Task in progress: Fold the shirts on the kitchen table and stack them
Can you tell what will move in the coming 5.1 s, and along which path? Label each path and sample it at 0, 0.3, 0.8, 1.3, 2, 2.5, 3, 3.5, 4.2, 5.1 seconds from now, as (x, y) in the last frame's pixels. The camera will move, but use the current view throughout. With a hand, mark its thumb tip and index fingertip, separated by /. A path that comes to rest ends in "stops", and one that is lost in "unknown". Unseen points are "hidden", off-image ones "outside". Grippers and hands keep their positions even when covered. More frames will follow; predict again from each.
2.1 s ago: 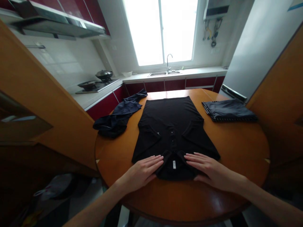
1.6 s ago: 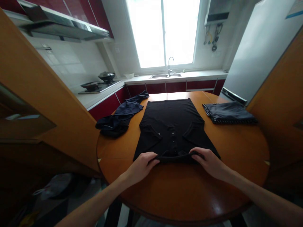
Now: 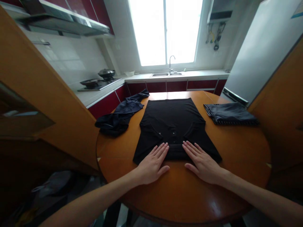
left hand: (168, 167)/(171, 147) (160, 174)/(163, 153) (173, 169)/(177, 148) (147, 164)/(148, 158) (138, 160)/(138, 161) (160, 158)/(166, 150) (171, 162)/(172, 144) (161, 154)/(172, 145) (134, 156)/(137, 156) (135, 159)/(144, 156)
right hand: (186, 164)/(182, 145) (191, 166)/(187, 146) (179, 172)/(174, 151) (196, 162)/(190, 152) (216, 159)/(213, 159) (189, 162)/(182, 149) (182, 160)/(175, 145) (196, 152)/(182, 145) (222, 156)/(214, 154) (222, 158)/(210, 155)

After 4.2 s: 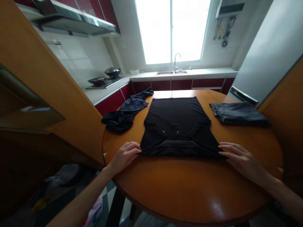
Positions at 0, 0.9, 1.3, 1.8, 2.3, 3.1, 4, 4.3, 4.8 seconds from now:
black polo shirt: (178, 126) (177, 126) (177, 125) (178, 131) (177, 132) (174, 117) (173, 116) (173, 117) (174, 114)
left hand: (138, 152)/(141, 153) (138, 155)/(147, 153) (139, 155)/(148, 153) (135, 164)/(145, 162) (136, 157)/(141, 156) (151, 116)/(150, 119) (151, 111)/(150, 113) (150, 112)/(150, 112) (145, 131)/(143, 132)
right hand: (228, 156)/(220, 154) (227, 158)/(215, 156) (227, 158)/(216, 156) (236, 164)/(225, 163) (233, 156)/(226, 155) (199, 115)/(198, 117) (197, 109)/(196, 111) (196, 109)/(196, 110) (208, 126)/(209, 129)

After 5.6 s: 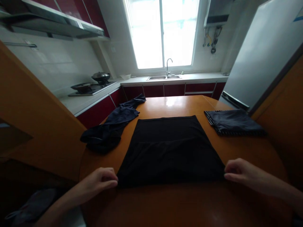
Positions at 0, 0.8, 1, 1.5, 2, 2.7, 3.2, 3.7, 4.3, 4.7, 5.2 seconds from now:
left hand: (120, 177)/(115, 182) (141, 139)/(140, 140) (141, 139)/(140, 140) (171, 155)/(172, 141) (145, 139)/(144, 138) (152, 138)/(153, 134) (159, 142)/(163, 139) (152, 140)/(154, 139) (162, 163)/(161, 146) (126, 165)/(126, 157) (118, 184)/(118, 187)
right hand: (222, 170)/(224, 173) (197, 135)/(199, 138) (197, 136)/(198, 138) (174, 153)/(173, 140) (198, 136)/(197, 135) (192, 133)/(190, 131) (188, 137)/(189, 140) (200, 136)/(205, 140) (184, 155)/(184, 141) (216, 151)/(213, 146) (222, 171)/(222, 173)

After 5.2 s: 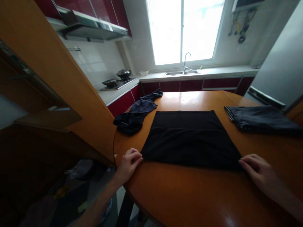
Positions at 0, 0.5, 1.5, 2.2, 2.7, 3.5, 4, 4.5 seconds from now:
black polo shirt: (187, 139) (185, 138) (186, 137) (186, 137) (186, 137) (188, 139) (187, 147) (188, 141)
left hand: (142, 157)/(142, 160) (143, 158)/(141, 159) (167, 140)/(167, 132) (187, 143)/(188, 132) (159, 139)/(156, 130) (141, 157)/(152, 153) (141, 166)/(151, 163) (142, 132)/(140, 136)
right hand: (239, 162)/(239, 165) (246, 162)/(244, 165) (213, 143)/(209, 132) (189, 139)/(188, 129) (217, 134)/(217, 127) (239, 170)/(229, 158) (255, 175)/(242, 167) (243, 126)/(240, 127)

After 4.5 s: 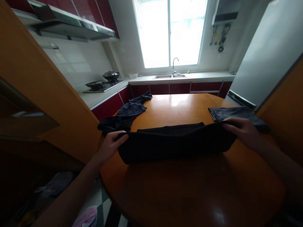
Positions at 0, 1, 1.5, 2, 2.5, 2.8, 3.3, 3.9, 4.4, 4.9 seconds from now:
left hand: (129, 136)/(126, 141) (163, 134)/(162, 126) (144, 134)/(142, 127) (162, 156)/(167, 143) (145, 156)/(149, 142) (138, 153)/(142, 140) (176, 136)/(178, 129) (179, 141)/(180, 133) (180, 143)/(182, 135) (180, 142)/(182, 135)
right hand: (222, 125)/(220, 126) (182, 128)/(181, 120) (197, 128)/(198, 121) (179, 146)/(176, 136) (197, 149)/(194, 136) (201, 145)/(198, 136) (178, 134)/(176, 126) (181, 132)/(182, 126) (207, 129)/(209, 129) (201, 130)/(205, 131)

